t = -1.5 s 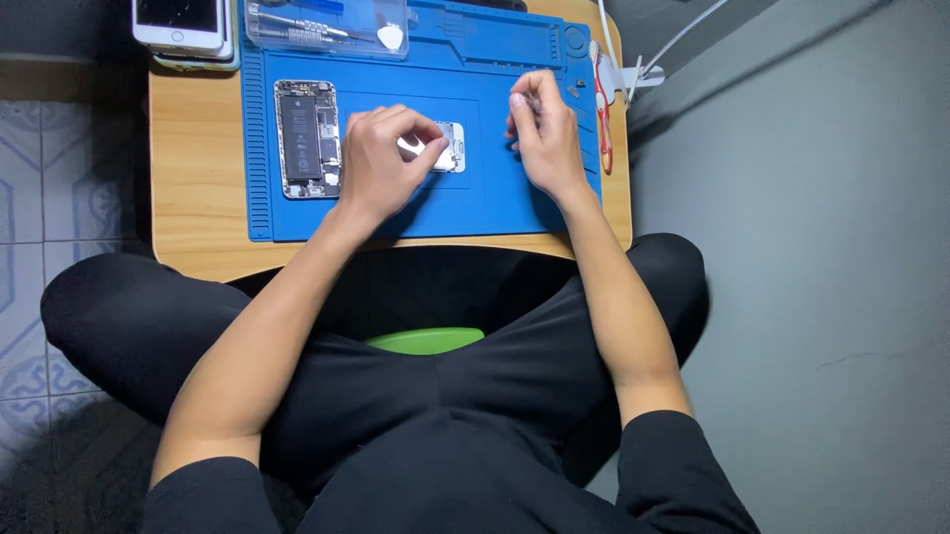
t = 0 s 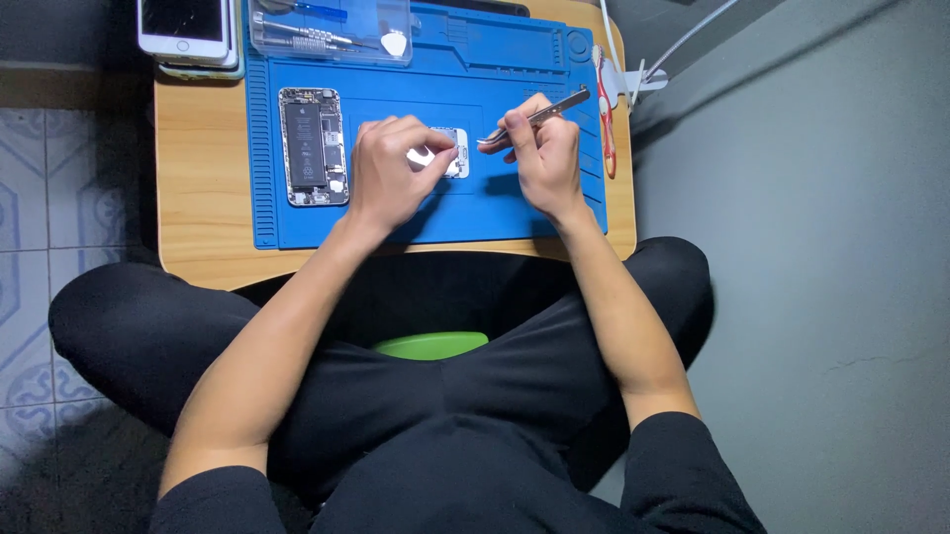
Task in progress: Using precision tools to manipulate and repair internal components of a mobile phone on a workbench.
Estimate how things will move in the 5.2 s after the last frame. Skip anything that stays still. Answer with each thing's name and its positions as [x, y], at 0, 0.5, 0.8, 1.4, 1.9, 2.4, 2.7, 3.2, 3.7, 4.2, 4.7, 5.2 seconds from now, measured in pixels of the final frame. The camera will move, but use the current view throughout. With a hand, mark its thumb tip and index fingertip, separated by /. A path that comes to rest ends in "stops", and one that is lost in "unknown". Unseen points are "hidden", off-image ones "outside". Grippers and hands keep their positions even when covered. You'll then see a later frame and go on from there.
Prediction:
metal tweezers: [534, 117] [513, 130] [511, 128] [509, 131] [505, 133] [526, 118] [577, 65] [563, 55] [561, 55] [567, 54] [596, 102] [581, 107]
left hand: [453, 150]/[452, 154] [452, 148]/[452, 147] [453, 153]/[453, 149] [456, 153]/[456, 152] [454, 155]/[455, 153] [450, 151]/[447, 130] [443, 178]/[429, 139] [443, 178]/[431, 136] [443, 175]/[432, 134] [444, 176]/[430, 133] [444, 177]/[425, 129] [430, 177]/[403, 122]
right hand: [509, 114]/[499, 129] [485, 122]/[478, 147] [477, 122]/[471, 147] [477, 124]/[473, 153] [475, 126]/[472, 153] [492, 110]/[484, 133] [551, 52]/[546, 75] [531, 50]/[532, 77] [528, 50]/[534, 82] [537, 46]/[537, 76] [584, 87]/[575, 71] [563, 106]/[567, 80]

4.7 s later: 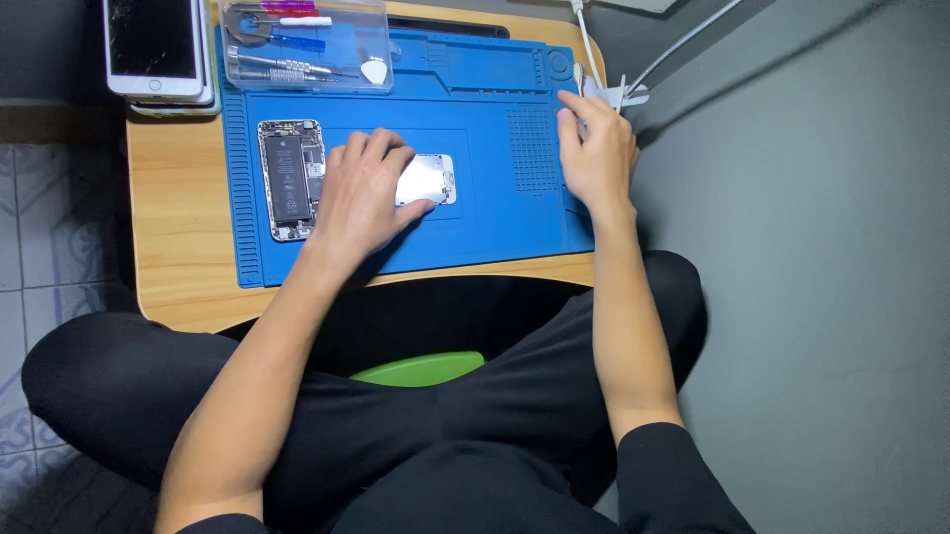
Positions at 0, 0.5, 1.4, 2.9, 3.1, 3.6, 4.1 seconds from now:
metal tweezers: [580, 125] [566, 129] [542, 136] stops
white phone screen assembly: [402, 179] [402, 178] [412, 168] [419, 182] [417, 182] [421, 181] [425, 183]
left hand: [432, 203]/[410, 156] [417, 204]/[387, 151] [426, 196]/[397, 140] [428, 206]/[432, 181] [425, 206]/[431, 181] [435, 198]/[426, 183] [434, 182]/[423, 175]
right hand: [568, 110]/[558, 93] [547, 126]/[550, 100] [462, 170]/[458, 129] [468, 171]/[473, 196] [465, 170]/[469, 190] [455, 184]/[460, 144] [461, 186]/[451, 169]

